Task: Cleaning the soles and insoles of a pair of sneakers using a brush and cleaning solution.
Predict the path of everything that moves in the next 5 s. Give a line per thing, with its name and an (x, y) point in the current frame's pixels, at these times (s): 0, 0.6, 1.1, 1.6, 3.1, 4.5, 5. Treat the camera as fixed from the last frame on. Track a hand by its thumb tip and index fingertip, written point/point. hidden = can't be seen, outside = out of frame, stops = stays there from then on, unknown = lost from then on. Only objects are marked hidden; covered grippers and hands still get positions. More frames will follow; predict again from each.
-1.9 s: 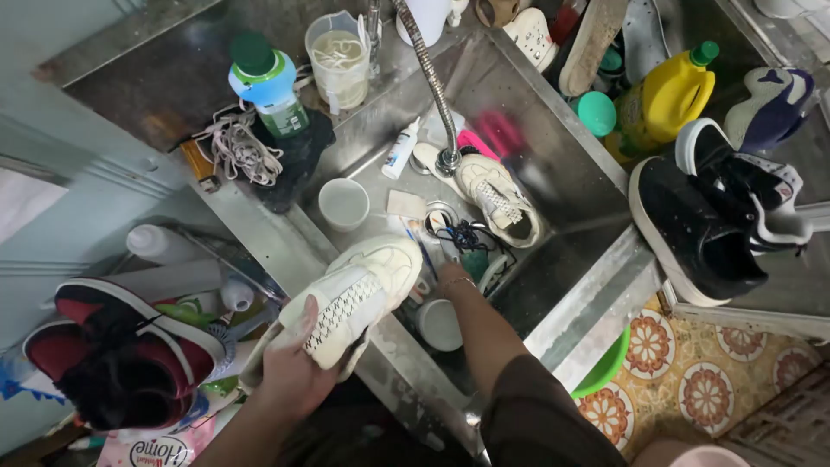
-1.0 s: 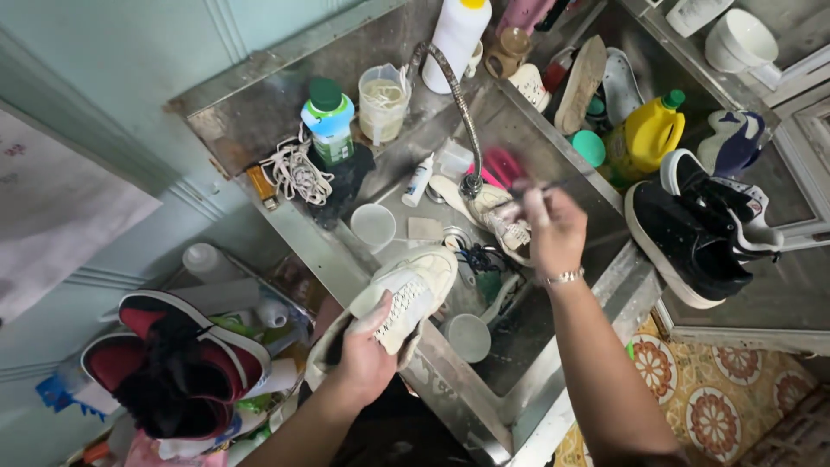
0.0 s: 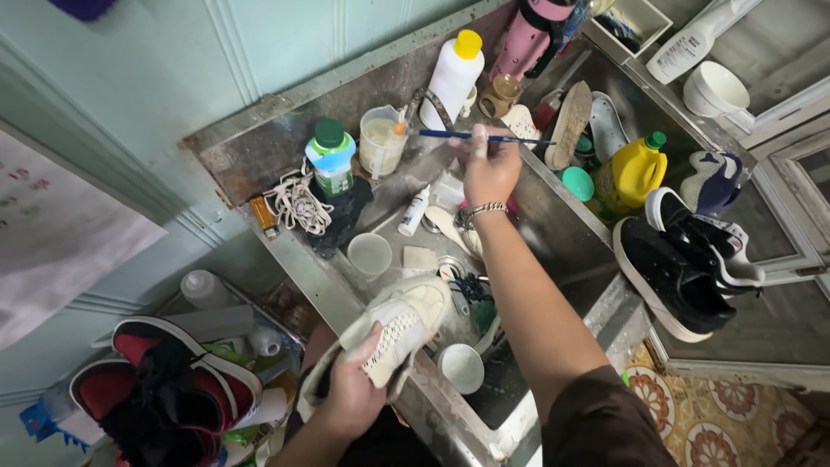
blue paintbrush with orange bristles: (469, 136) (498, 278) (492, 324) (495, 328) (487, 175) (478, 333) (493, 341)
left hand: (374, 330)/(399, 316) (377, 330)/(384, 307) (373, 329)/(377, 309) (373, 327)/(378, 308) (377, 336)/(386, 317) (365, 326)/(379, 304) (363, 330)/(379, 305)
right hand: (477, 127)/(479, 131) (536, 273)/(530, 276) (517, 317)/(512, 319) (518, 323)/(515, 325) (493, 173)/(498, 174) (512, 326)/(505, 329) (523, 336)/(522, 337)

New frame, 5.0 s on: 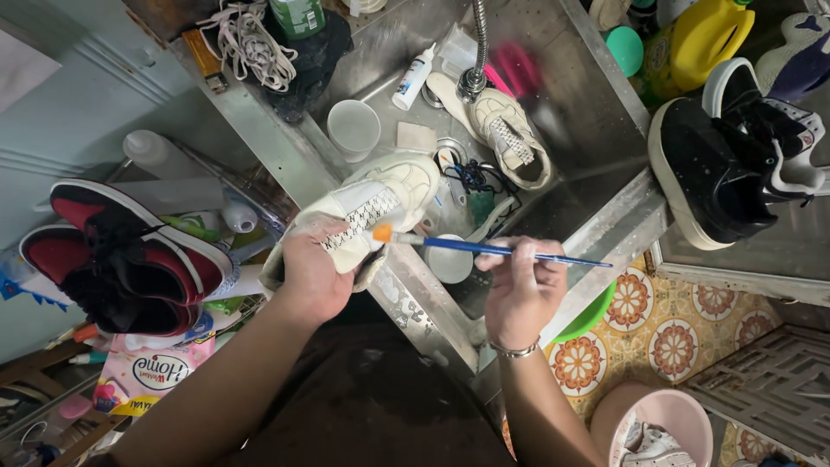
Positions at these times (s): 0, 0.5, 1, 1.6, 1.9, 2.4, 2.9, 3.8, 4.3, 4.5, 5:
blue paintbrush with orange bristles: (490, 249) (521, 217) (608, 91) outside (524, 28) (495, 203) (504, 217) outside outside (518, 65) (519, 181)
left hand: (337, 225)/(358, 198) (281, 206)/(364, 188) (354, 210)/(399, 196) (391, 244)/(390, 219) (404, 238)/(394, 199) (403, 228)/(382, 200) (401, 227)/(385, 193) (386, 249)/(379, 209) stops
right hand: (527, 246)/(526, 248) (557, 219)/(551, 221) (635, 102)/(641, 105) outside (554, 28)/(553, 36) (526, 204)/(526, 205) (526, 210)/(527, 213) outside outside (553, 64)/(549, 71) (547, 182)/(544, 181)

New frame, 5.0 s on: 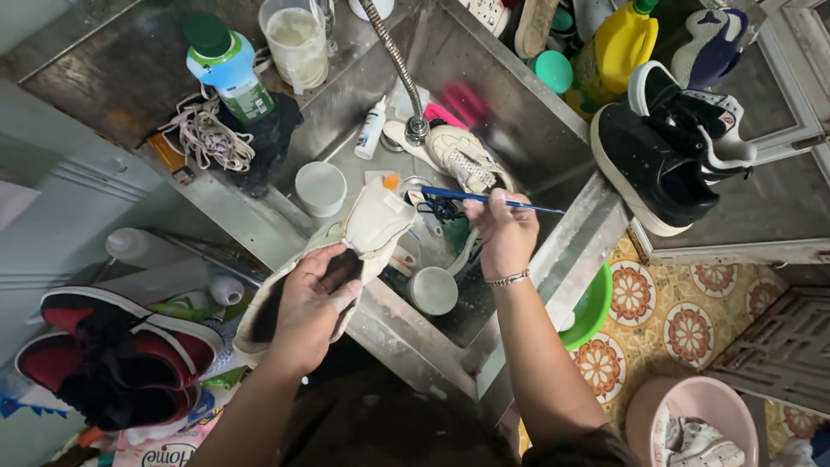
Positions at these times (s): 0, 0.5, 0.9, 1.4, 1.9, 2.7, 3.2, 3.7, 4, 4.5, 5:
blue paintbrush with orange bristles: (473, 197) (471, 188) (455, 165) (341, 17) (460, 121) (488, 238) (493, 233) (476, 235) (489, 229) (510, 218) (411, 52)
left hand: (358, 287)/(347, 249) (357, 286)/(346, 248) (357, 283)/(347, 246) (357, 282)/(347, 247) (358, 286)/(347, 249) (361, 289)/(349, 249) (360, 290)/(350, 253) (363, 277)/(353, 244) (374, 270)/(325, 212) (382, 250)/(353, 225) (361, 243)/(355, 219)
right hand: (499, 193)/(496, 193) (491, 182)/(492, 184) (477, 154)/(476, 159) (325, 19)/(331, 15) (491, 117)/(487, 120) (515, 234)/(512, 234) (519, 230)/(515, 232) (502, 232)/(497, 233) (516, 228)/(512, 228) (538, 216)/(533, 216) (420, 45)/(426, 48)

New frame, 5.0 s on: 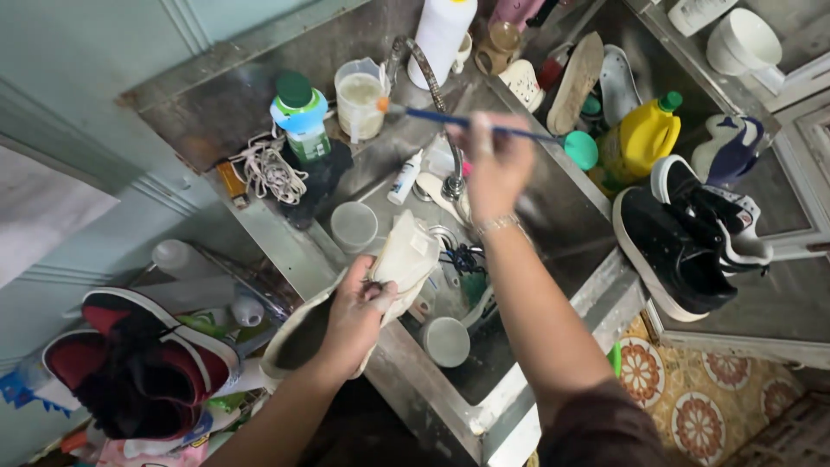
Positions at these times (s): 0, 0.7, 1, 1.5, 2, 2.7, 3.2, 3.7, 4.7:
blue paintbrush with orange bristles: (469, 123) (456, 112) (495, 178) (487, 255) (497, 248) (404, 94) (484, 143) (488, 255) (490, 283)
right hand: (479, 119)/(484, 121) (467, 103)/(470, 109) (532, 177)/(529, 184) (517, 255)/(508, 250) (527, 246)/(519, 250) (403, 92)/(409, 92) (510, 142)/(508, 143) (526, 262)/(516, 259) (512, 284)/(511, 288)

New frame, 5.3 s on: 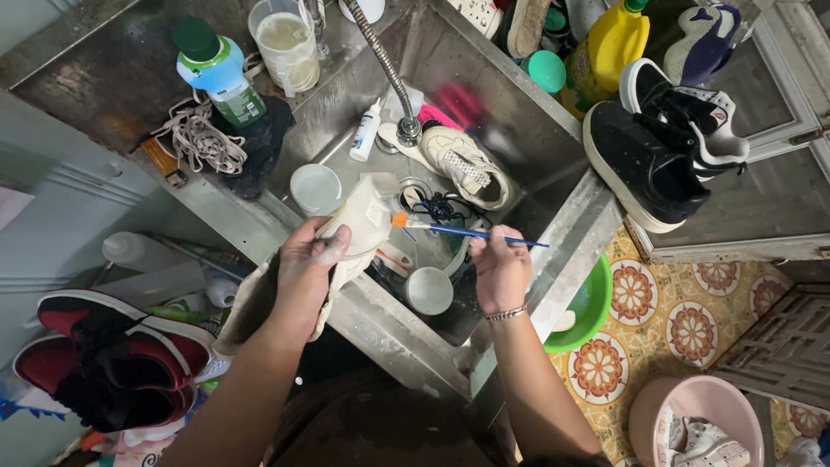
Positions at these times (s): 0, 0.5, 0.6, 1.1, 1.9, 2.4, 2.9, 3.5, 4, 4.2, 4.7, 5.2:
blue paintbrush with orange bristles: (469, 232) (477, 177) (461, 131) (317, 22) (451, 167) (477, 235) (472, 236) (474, 236) (468, 243) (476, 219) (345, 2) (360, 15)
left hand: (346, 232)/(349, 218) (344, 226)/(349, 215) (348, 226)/(351, 217) (336, 231)/(348, 224) (349, 233)/(343, 243) (354, 236)/(341, 252) (352, 237)/(344, 248) (354, 237)/(345, 250) (355, 239)/(348, 251) (353, 239)/(345, 251) (357, 235)/(350, 245) (353, 240)/(351, 241)
right hand: (496, 231)/(492, 229) (511, 180)/(511, 184) (488, 134)/(490, 136) (313, 16)/(319, 9) (485, 167)/(481, 166) (502, 229)/(497, 229) (498, 231)/(493, 233) (499, 235)/(499, 236) (496, 238)/(496, 239) (501, 215)/(503, 217) outside (352, 6)/(359, 6)

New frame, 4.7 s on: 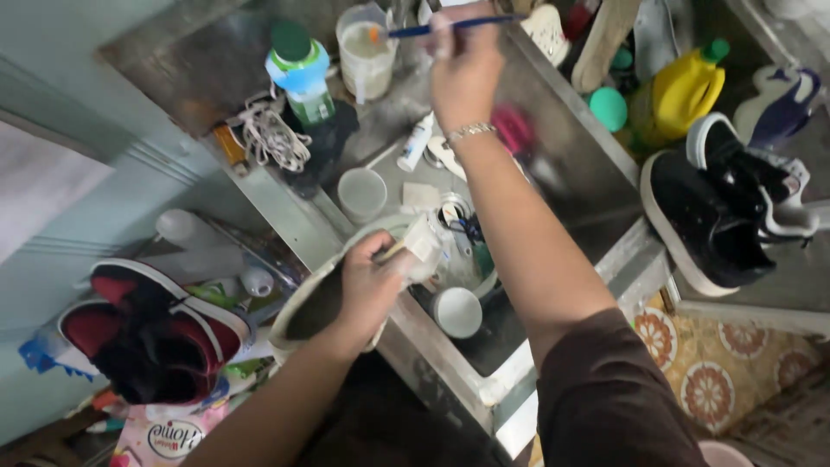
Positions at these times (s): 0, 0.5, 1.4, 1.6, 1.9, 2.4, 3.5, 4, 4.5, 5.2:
blue paintbrush with orange bristles: (446, 26) (457, 40) (493, 242) (500, 254) (519, 270) (515, 274) (521, 275) (537, 271) (426, 42) (506, 117)
right hand: (443, 17)/(453, 16) (452, 31)/(459, 32) (523, 243)/(519, 242) (528, 255)/(523, 254) (547, 268)/(542, 267) (542, 272)/(538, 272) (548, 277)/(550, 276) (560, 267)/(564, 270) (430, 33)/(436, 35) (538, 119)/(537, 119)

